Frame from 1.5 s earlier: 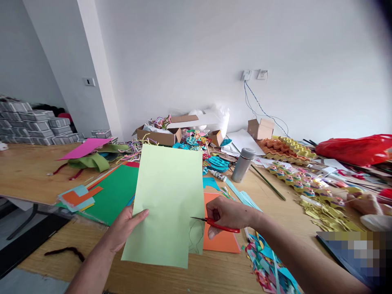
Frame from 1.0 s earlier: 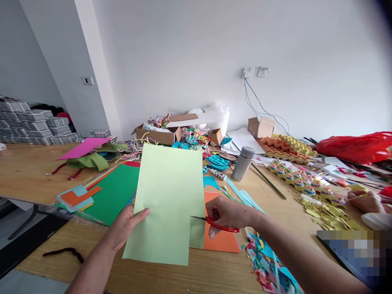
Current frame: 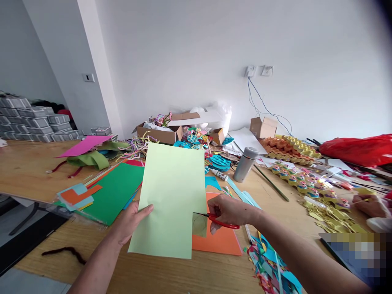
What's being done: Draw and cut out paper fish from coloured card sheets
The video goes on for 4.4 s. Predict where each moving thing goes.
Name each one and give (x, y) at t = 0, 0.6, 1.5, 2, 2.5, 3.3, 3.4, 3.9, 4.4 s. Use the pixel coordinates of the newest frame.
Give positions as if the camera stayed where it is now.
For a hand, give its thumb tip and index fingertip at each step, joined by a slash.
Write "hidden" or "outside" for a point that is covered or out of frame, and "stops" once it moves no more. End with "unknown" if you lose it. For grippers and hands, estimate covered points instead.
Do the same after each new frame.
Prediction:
large light green card sheet: (171, 200) (166, 200) (150, 206) (152, 205) (152, 204) (135, 198) (122, 193) (52, 183) (108, 192)
small light green card piece with fish outline: (200, 225) (193, 217) (181, 223) (191, 231) (195, 231) (210, 249) (217, 250) (218, 238) (211, 238)
red-handled scissors: (215, 219) (217, 219) (196, 222) (205, 225) (211, 226) (224, 240) (229, 242) (223, 233) (208, 225)
left hand: (156, 204)/(160, 197) (154, 205)/(158, 201) (135, 211)/(139, 206) (135, 215)/(138, 205) (136, 214)/(138, 205) (125, 210)/(125, 207) (116, 208)/(118, 204) (53, 207)/(53, 198) (106, 206)/(110, 201)
right hand: (214, 227)/(221, 217) (211, 230)/(221, 218) (185, 225)/(192, 219) (193, 231)/(201, 220) (198, 229)/(205, 220) (217, 244)/(217, 234) (224, 244)/(225, 237) (220, 226)/(223, 229) (197, 222)/(203, 219)

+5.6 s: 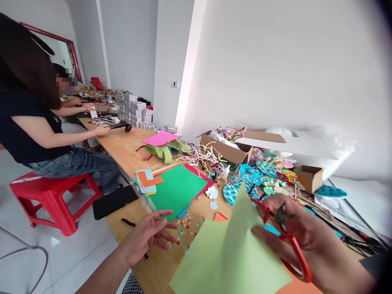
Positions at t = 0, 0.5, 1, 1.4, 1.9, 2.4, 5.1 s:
large light green card sheet: (232, 253) (217, 183) (177, 210) (193, 206) (198, 173) (187, 169) (178, 192)
red-handled scissors: (283, 233) (268, 132) (220, 176) (210, 168) (224, 147) (225, 144) outside
left hand: (168, 220)/(174, 213) (170, 207)/(176, 209) (141, 188)/(148, 189) (161, 197)/(161, 193) (156, 188)/(158, 183) (165, 181)/(163, 176) unknown
right hand: (253, 234)/(263, 223) (232, 151)/(242, 136) (213, 177)/(215, 171) (204, 170)/(206, 166) (215, 149)/(219, 147) (214, 146)/(216, 145) outside

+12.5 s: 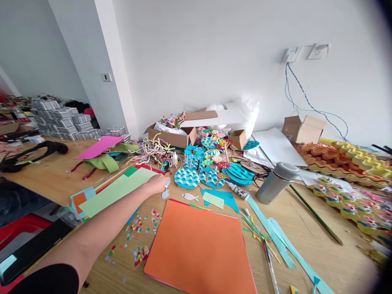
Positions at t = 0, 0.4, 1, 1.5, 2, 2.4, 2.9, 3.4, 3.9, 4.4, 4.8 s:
red-handled scissors: hidden hidden (246, 266) (246, 226) (239, 218) (259, 227) (256, 231) (250, 267) outside outside outside
white paper fish template: (167, 182) (166, 184) (194, 205) (228, 216) (229, 223) (228, 221) stops
left hand: (169, 187)/(168, 183) (168, 181)/(167, 177) (199, 210)/(200, 207) (218, 221)/(218, 218) (232, 244)/(233, 229) stops

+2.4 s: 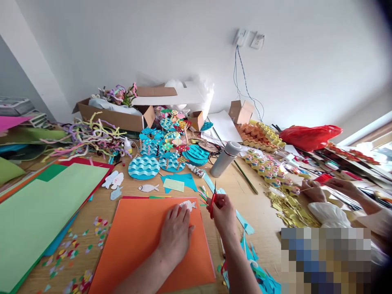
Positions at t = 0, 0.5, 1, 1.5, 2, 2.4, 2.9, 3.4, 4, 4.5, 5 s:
red-handled scissors: (213, 202) (210, 206) (205, 239) (192, 272) (188, 274) (187, 275) (193, 272) stops
pen: (219, 226) (219, 226) (219, 226) (219, 226) (219, 226) (219, 226) (220, 229) (217, 225) (195, 187) (192, 189) (191, 190)
right hand: (208, 196)/(213, 198) (206, 200)/(211, 203) (208, 239)/(204, 241) (203, 270)/(195, 268) (193, 268)/(196, 273) (194, 260)/(196, 265) (229, 226)/(222, 224) (218, 218)/(212, 207) (196, 185)/(193, 190) (189, 191)/(188, 197) (188, 192)/(186, 198)

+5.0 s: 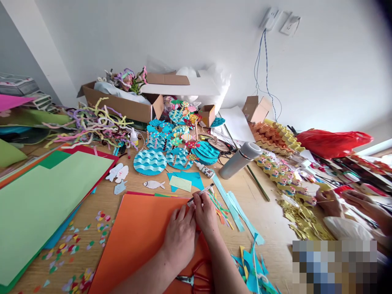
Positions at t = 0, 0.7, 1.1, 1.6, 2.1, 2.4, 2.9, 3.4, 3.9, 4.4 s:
pen: (201, 194) (205, 193) (207, 195) (214, 202) (225, 201) (226, 200) (226, 200) (231, 198) (233, 197) (234, 198)
left hand: (193, 227)/(199, 210) (194, 227)/(198, 208) (197, 226)/(199, 209) (199, 224)/(201, 209) (198, 218)/(202, 207) (197, 218)/(203, 206) (196, 218)/(202, 208) (197, 218)/(202, 207) (197, 218)/(202, 207) (201, 218)/(203, 208)
right hand: (197, 194)/(194, 200) (199, 193)/(197, 199) (202, 191)/(201, 199) (201, 193)/(200, 196) (203, 193)/(201, 196) (203, 193)/(201, 196) (204, 192)/(202, 197) stops

